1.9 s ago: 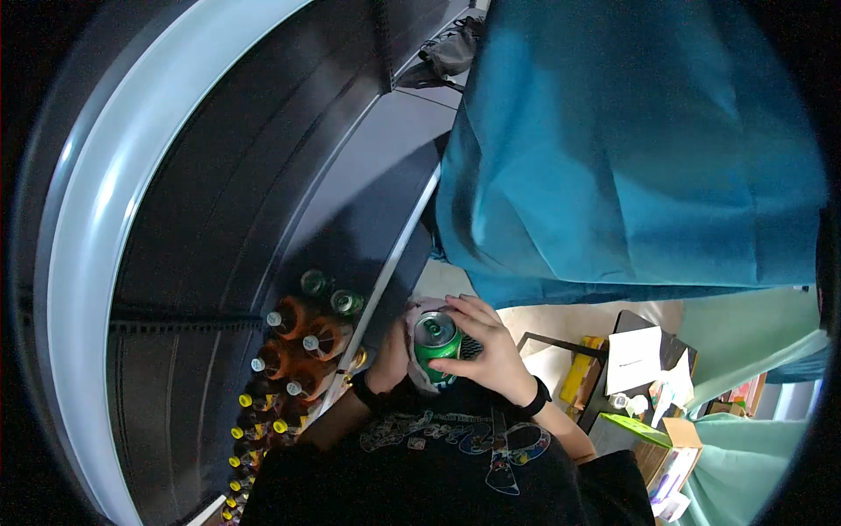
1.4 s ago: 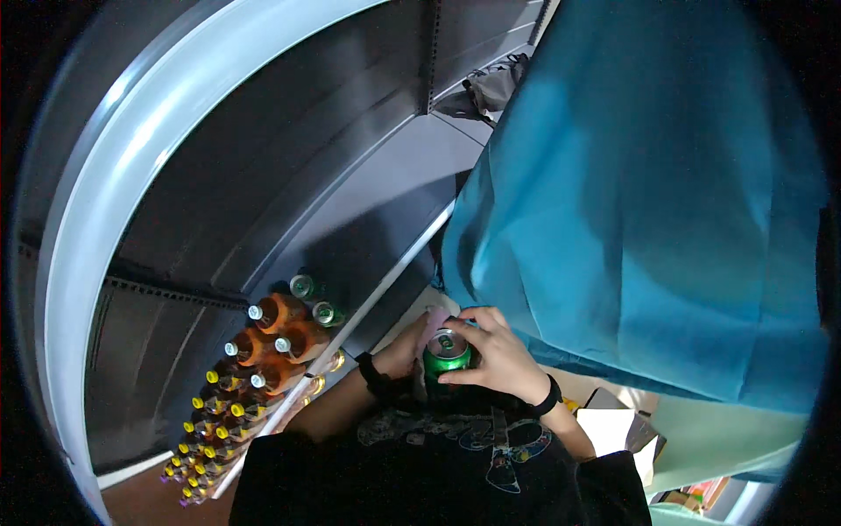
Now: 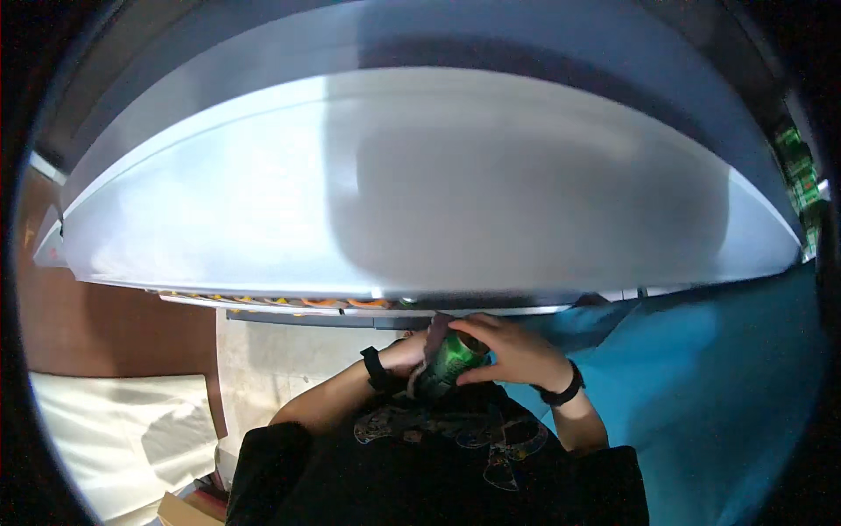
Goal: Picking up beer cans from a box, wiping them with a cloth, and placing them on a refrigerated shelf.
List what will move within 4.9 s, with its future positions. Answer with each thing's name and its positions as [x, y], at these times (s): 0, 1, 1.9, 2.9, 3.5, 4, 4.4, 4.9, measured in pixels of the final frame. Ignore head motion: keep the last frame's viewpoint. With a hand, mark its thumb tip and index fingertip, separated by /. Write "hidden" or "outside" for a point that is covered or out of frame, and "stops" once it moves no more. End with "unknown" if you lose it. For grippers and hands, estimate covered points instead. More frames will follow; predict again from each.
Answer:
green Heineken beer can: [451, 363] [471, 290] [449, 280] [441, 289] [441, 287] [445, 287] [442, 293] [441, 296]
purple cleaning cloth: [430, 346] [421, 343] [404, 410] [408, 415] [407, 416] [409, 413] [393, 423] [325, 450]
left hand: [453, 341]/[464, 337] [416, 320]/[423, 309] [379, 398]/[385, 367] [380, 399]/[389, 372] [377, 402]/[386, 374] [381, 399]/[386, 372] [363, 415]/[369, 382] [299, 451]/[297, 433]
right hand: [460, 380]/[450, 325] [486, 300]/[469, 261] [434, 268]/[451, 268] [432, 288]/[435, 269] [433, 284]/[435, 274] [436, 284]/[439, 275] [439, 283]/[436, 264] [375, 391]/[370, 377]

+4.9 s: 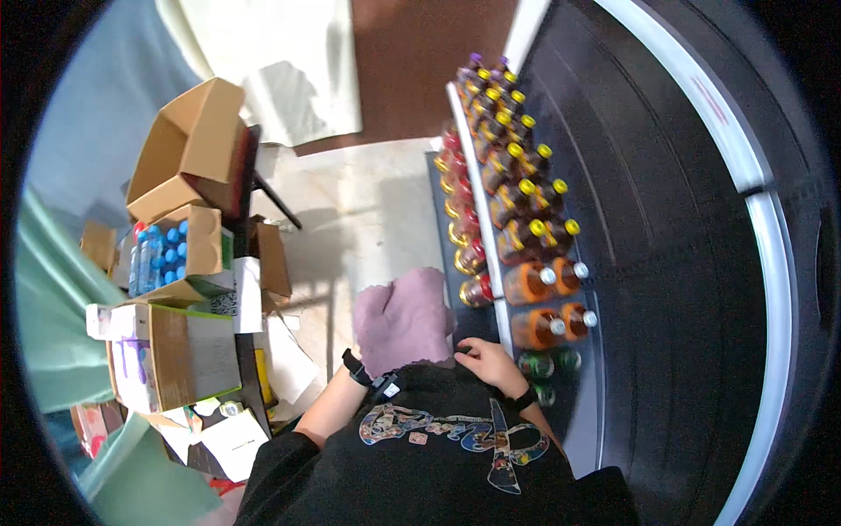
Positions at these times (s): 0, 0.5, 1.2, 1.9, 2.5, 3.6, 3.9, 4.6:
green Heineken beer can: hidden hidden [193, 179] [193, 179] [193, 179] [191, 186] [166, 125] [198, 144]
purple cleaning cloth: [402, 321] [309, 301] [272, 190] [208, 170] [142, 202] [167, 186] [176, 164] [232, 164]
left hand: [391, 289]/[417, 288] [315, 278]/[323, 270] [251, 185]/[264, 166] [188, 180]/[196, 166] [127, 220]/[129, 203] [153, 202]/[153, 195] [167, 154]/[164, 166] [219, 184]/[223, 184]
right hand: [457, 356]/[463, 345] [390, 295]/[396, 286] [352, 187]/[353, 183] [305, 150]/[305, 151] [183, 112]/[176, 116] [192, 183]/[186, 191] [175, 115]/[160, 128] [207, 130]/[185, 144]

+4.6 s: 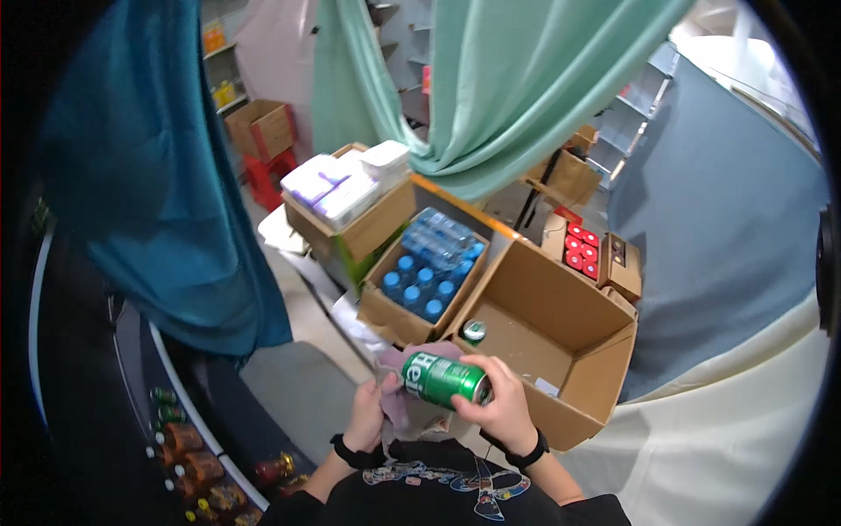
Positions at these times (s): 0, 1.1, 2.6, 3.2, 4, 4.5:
green Heineken beer can: [445, 380] [266, 400] [201, 346] [175, 366] [162, 334] [147, 352]
purple cleaning cloth: [410, 401] [253, 405] [202, 357] [177, 385] [175, 351] [154, 368]
left hand: [387, 375]/[402, 378] [245, 395]/[259, 393] [197, 343]/[210, 334] [184, 364]/[184, 366] [169, 341]/[174, 341] [142, 368]/[151, 363]
right hand: [452, 400]/[466, 362] [250, 412]/[256, 381] [190, 328]/[185, 327] [157, 353]/[158, 350] [145, 329]/[145, 332] [139, 347]/[135, 355]

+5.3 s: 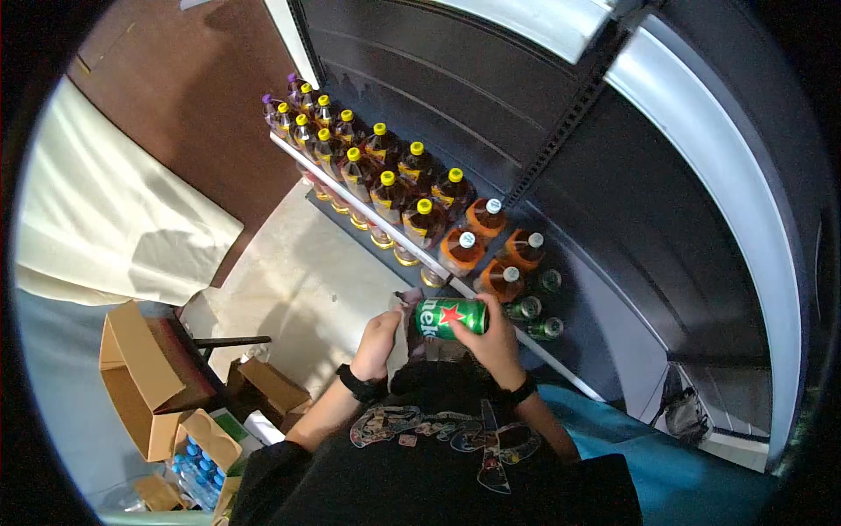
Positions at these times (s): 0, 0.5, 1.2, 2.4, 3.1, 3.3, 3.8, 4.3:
green Heineken beer can: [451, 318] [505, 316] hidden [553, 297] [553, 297] [554, 299] [561, 303] [561, 303]
purple cleaning cloth: [413, 333] [466, 303] hidden [452, 362] [434, 348] [429, 348] [396, 350] [305, 374]
left hand: [402, 312]/[417, 317] [472, 316]/[469, 294] [555, 346]/[561, 339] [471, 347]/[475, 326] [468, 336]/[461, 324] [455, 335]/[459, 322] [424, 344]/[431, 324] [296, 349]/[317, 335]
right hand: [454, 324]/[477, 301] [507, 308]/[510, 302] [590, 370]/[605, 343] [553, 306]/[557, 280] [537, 290]/[547, 262] [549, 297]/[558, 270] [563, 283]/[575, 264] [406, 314]/[403, 306]

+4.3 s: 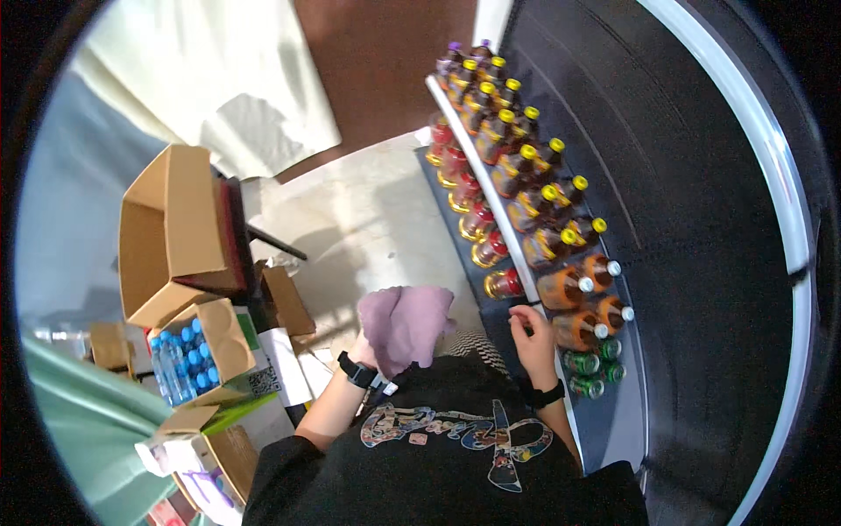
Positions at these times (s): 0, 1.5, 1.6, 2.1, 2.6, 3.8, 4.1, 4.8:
green Heineken beer can: hidden [193, 290] [193, 290] [193, 290] [193, 290] [161, 223] [193, 237] [317, 295]
purple cleaning cloth: [403, 327] [178, 279] [163, 286] [148, 329] [184, 364] [194, 244] [230, 253] [359, 315]
left hand: [411, 299]/[437, 296] [179, 242]/[171, 245] [165, 250]/[159, 254] [144, 301]/[142, 308] [167, 344]/[169, 351] [179, 236]/[173, 254] [229, 262]/[227, 261] [380, 327]/[364, 324]
right hand: [515, 319]/[515, 310] [318, 190]/[315, 192] [308, 184]/[305, 185] [194, 187]/[193, 191] [145, 280]/[149, 284] [157, 203]/[159, 236] [198, 216]/[187, 249] [323, 252]/[301, 307]

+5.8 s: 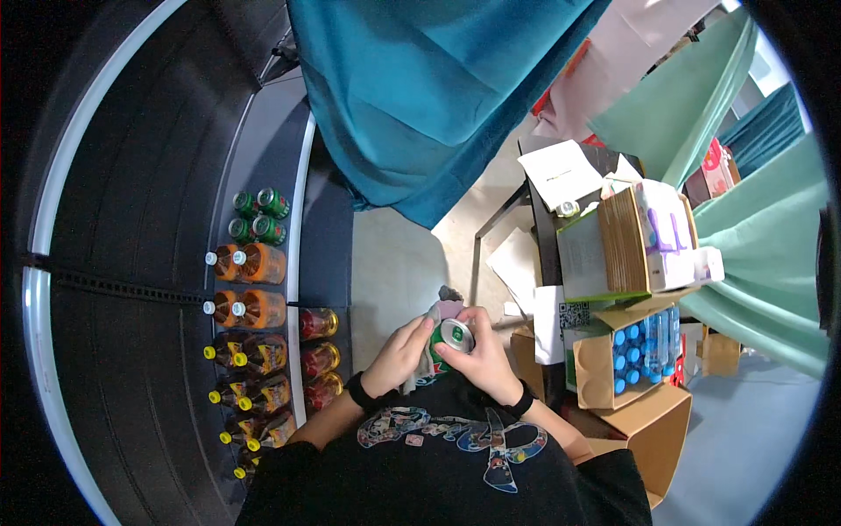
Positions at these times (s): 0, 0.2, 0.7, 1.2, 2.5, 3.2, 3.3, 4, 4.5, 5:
green Heineken beer can: [447, 346] [458, 322] [492, 285] [474, 258] [351, 166] [329, 111] [328, 110] [327, 134] [320, 154] [301, 188]
purple cleaning cloth: [431, 338] [445, 310] [473, 286] [446, 283] [341, 188] [325, 137] [325, 138] [328, 167] [326, 193] [313, 225]
left hand: [428, 320]/[439, 326] [442, 301]/[455, 298] [476, 288]/[470, 269] [447, 251]/[456, 268] [339, 163]/[355, 165] [318, 116]/[328, 117] [317, 116]/[328, 117] [322, 148]/[331, 146] [307, 174]/[316, 168] [282, 225]/[299, 217]
right hand: [438, 346]/[459, 317] [450, 313]/[470, 292] [490, 264]/[493, 266] [480, 242]/[465, 220] [354, 152]/[355, 144] [322, 108]/[328, 102] [322, 107]/[325, 102] [336, 111]/[304, 127] [327, 134]/[301, 155] [320, 175]/[281, 176]

